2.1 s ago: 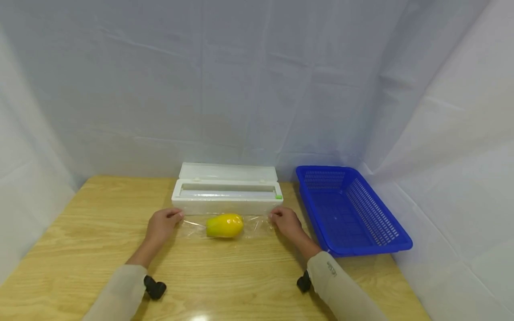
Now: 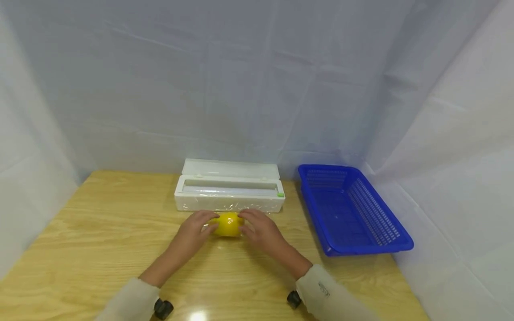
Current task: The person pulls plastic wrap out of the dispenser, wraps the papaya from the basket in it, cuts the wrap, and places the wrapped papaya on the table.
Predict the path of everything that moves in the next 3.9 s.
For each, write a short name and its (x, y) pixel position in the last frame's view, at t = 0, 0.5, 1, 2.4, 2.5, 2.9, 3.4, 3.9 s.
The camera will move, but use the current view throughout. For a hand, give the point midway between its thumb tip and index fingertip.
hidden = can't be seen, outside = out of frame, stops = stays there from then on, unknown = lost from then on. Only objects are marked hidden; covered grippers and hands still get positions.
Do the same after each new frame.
yellow papaya: (227, 225) (229, 221) (229, 217) (231, 213) (231, 214) (231, 216) (232, 216) (226, 217)
left hand: (213, 220) (219, 216) (220, 213) (223, 209) (222, 209) (221, 211) (232, 208) (254, 195)
right hand: (234, 220) (231, 218) (230, 215) (232, 209) (232, 210) (236, 211) (264, 193) (271, 191)

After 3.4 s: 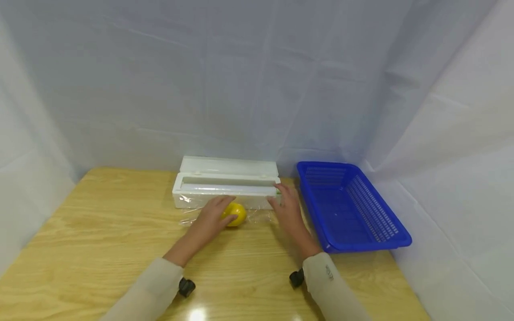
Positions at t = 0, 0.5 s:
left hand: (231, 205) (252, 193)

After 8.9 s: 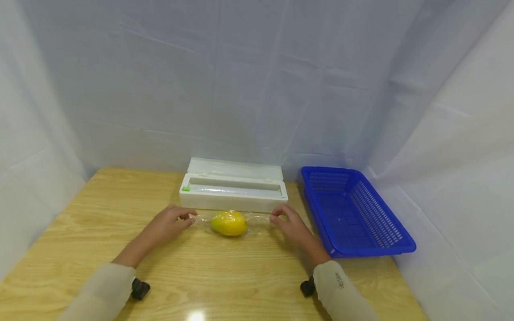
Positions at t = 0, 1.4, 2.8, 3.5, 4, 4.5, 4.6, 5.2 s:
yellow papaya: (229, 223) (229, 223) (236, 228) (243, 240) stops
clear plastic wrap sheet: (230, 221) (230, 223) (236, 227) (244, 243) (242, 245) (243, 245) (244, 245) (245, 236)
left hand: (192, 215) (194, 212) (225, 220) (231, 229) (238, 229) (244, 231) stops
right hand: (264, 214) (258, 217) (237, 221) (244, 236) (244, 255) (239, 270) (240, 270) (244, 245)

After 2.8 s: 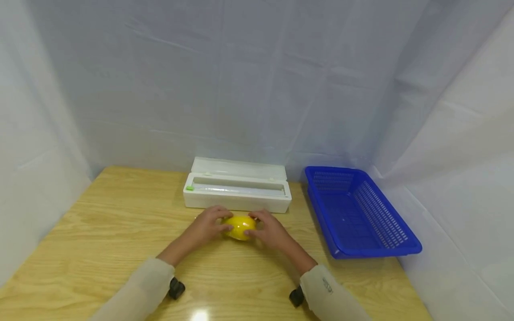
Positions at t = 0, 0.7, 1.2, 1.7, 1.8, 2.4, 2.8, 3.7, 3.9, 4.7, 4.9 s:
yellow papaya: (239, 227) (246, 240) (246, 239) (248, 240) stops
clear plastic wrap sheet: (239, 226) (247, 243) (245, 245) (247, 244) (247, 244) (248, 235) stops
left hand: (228, 220) (234, 228) (242, 229) (247, 230) (248, 230) (247, 230) (245, 229) (247, 233) (247, 231) (249, 227) (248, 226)
right hand: (240, 220) (248, 236) (247, 255) (243, 270) (243, 269) (247, 244) (247, 235) (250, 233) (249, 231) (250, 225) (249, 225)

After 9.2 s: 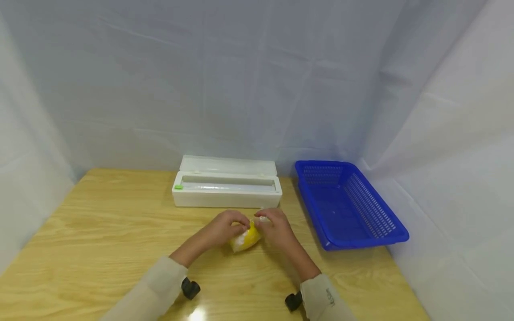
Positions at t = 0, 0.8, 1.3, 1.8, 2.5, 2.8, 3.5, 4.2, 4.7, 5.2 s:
yellow papaya: (247, 235) (243, 238) (240, 230) stops
left hand: (243, 225) (236, 218) (235, 214) (235, 212) (236, 214) (236, 214) (237, 218) (236, 216) (234, 218) (237, 215)
right hand: (250, 217) (248, 236) (244, 225) (247, 243) (239, 240) (239, 229) unknown

